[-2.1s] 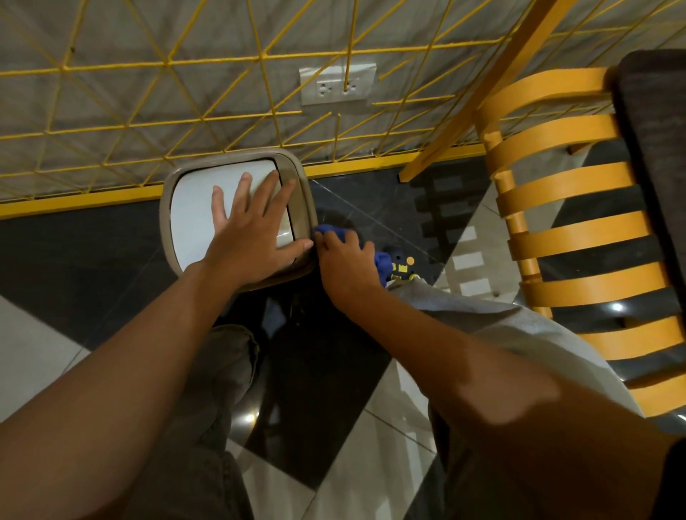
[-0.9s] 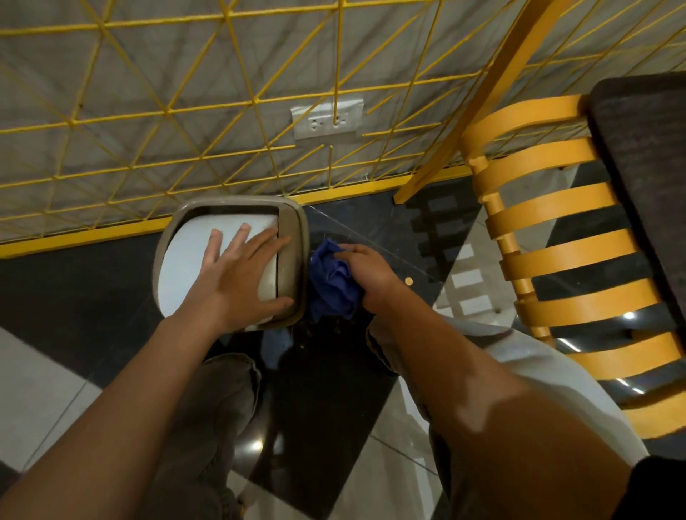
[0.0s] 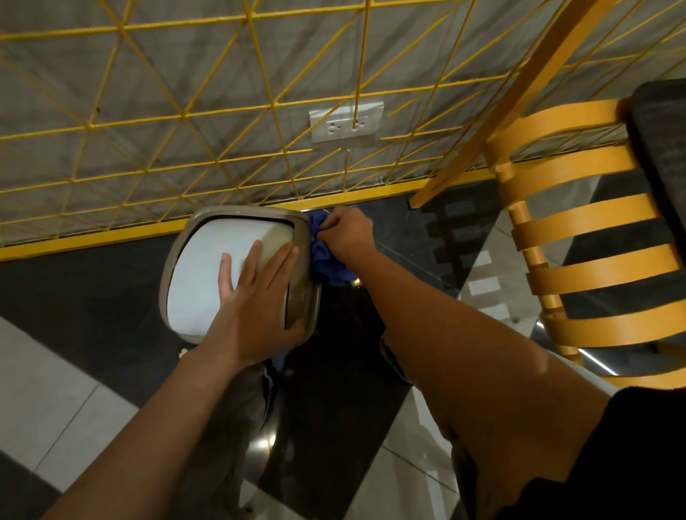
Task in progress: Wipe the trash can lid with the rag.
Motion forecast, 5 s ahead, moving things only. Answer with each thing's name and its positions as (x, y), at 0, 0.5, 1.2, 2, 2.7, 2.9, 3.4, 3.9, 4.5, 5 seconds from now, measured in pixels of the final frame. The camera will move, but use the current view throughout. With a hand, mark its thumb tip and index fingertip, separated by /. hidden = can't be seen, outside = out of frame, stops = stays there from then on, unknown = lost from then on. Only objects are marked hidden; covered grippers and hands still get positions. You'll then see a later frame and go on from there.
blue rag: (328, 255) (334, 261) (334, 288) (318, 299) (328, 304) (328, 296) (329, 310) (333, 300) (348, 258) (339, 250)
small beige trash can with white swing lid: (240, 277) (238, 275) (223, 275) (220, 270) (240, 257) (240, 257) (241, 257) stops
left hand: (304, 322)/(292, 256) (304, 324)/(294, 258) (270, 330)/(285, 261) (269, 327)/(273, 271) (270, 310)/(288, 271) (269, 309)/(289, 270) (263, 314)/(286, 274) (267, 317)/(287, 280) (288, 314)/(298, 259) (256, 241)/(163, 223)
right hand: (325, 232)/(322, 235) (326, 237)/(325, 242) (325, 267)/(306, 236) (315, 277)/(320, 272) (330, 280)/(331, 273) (327, 270)/(328, 265) (327, 282)/(326, 278) (333, 270)/(329, 266) (346, 230)/(347, 229) (336, 222)/(338, 216)

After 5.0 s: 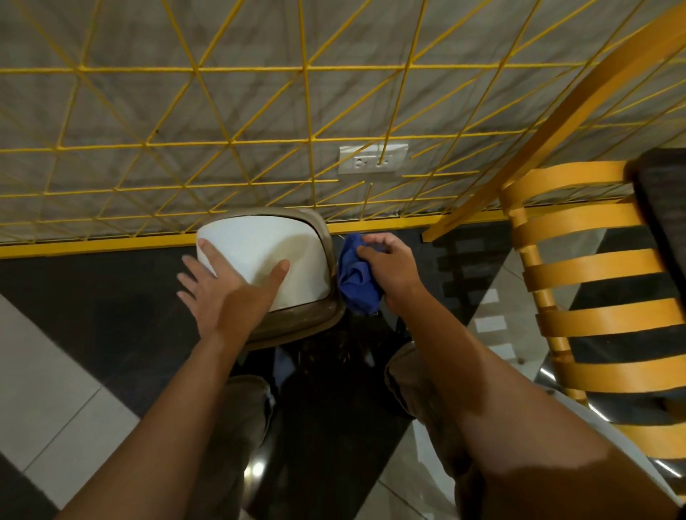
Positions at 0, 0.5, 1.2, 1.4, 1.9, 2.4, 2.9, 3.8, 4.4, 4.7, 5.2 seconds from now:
blue rag: (358, 276) (321, 266) (318, 276) (324, 288) (336, 256) (299, 282) (260, 257) (243, 254) (174, 300) (187, 345) (282, 378)
left hand: (283, 260)/(199, 235) (283, 269)/(200, 239) (284, 271)/(204, 238) (283, 268)/(202, 236) (290, 254)/(215, 227) (296, 261)/(290, 240) (293, 297)/(293, 261) (263, 269)/(255, 241) (142, 277)/(158, 274) (167, 313)/(185, 312) (266, 336)/(277, 345)
right hand: (357, 248)/(360, 243) (315, 235)/(314, 231) (308, 242)/(314, 226) (308, 255)/(318, 231) (348, 219)/(358, 210) (333, 251)/(321, 241) (261, 332)/(296, 276) (276, 326)/(296, 270) (303, 260)/(328, 222) (327, 220)/(325, 186) (264, 224)/(292, 188)

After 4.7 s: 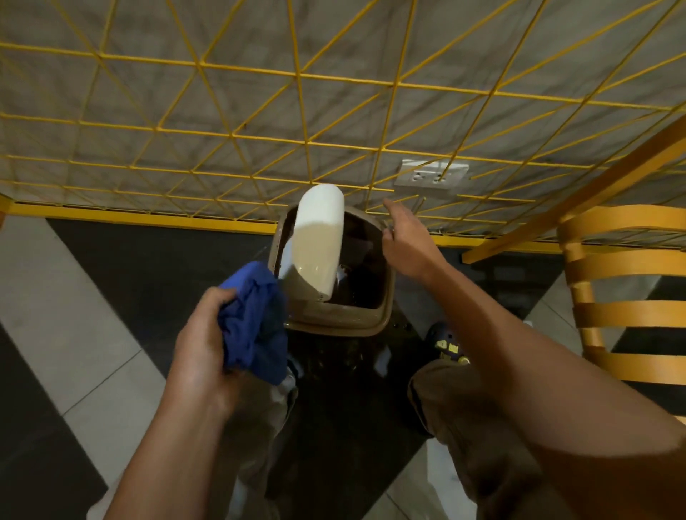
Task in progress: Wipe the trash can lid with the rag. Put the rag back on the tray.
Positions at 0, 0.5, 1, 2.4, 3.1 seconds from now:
blue rag: (255, 321) (332, 367) (323, 334) (291, 307) outside
small beige trash can with white swing lid: (331, 266) (326, 267) (327, 271) (351, 297) (351, 297)
left hand: (242, 288)/(259, 290) (320, 326)/(332, 335) (318, 305)/(330, 300) (288, 272)/(310, 271) outside
right hand: (386, 227)/(387, 195) (328, 222)/(355, 192) (344, 233)/(366, 219) (399, 296)/(429, 276) outside

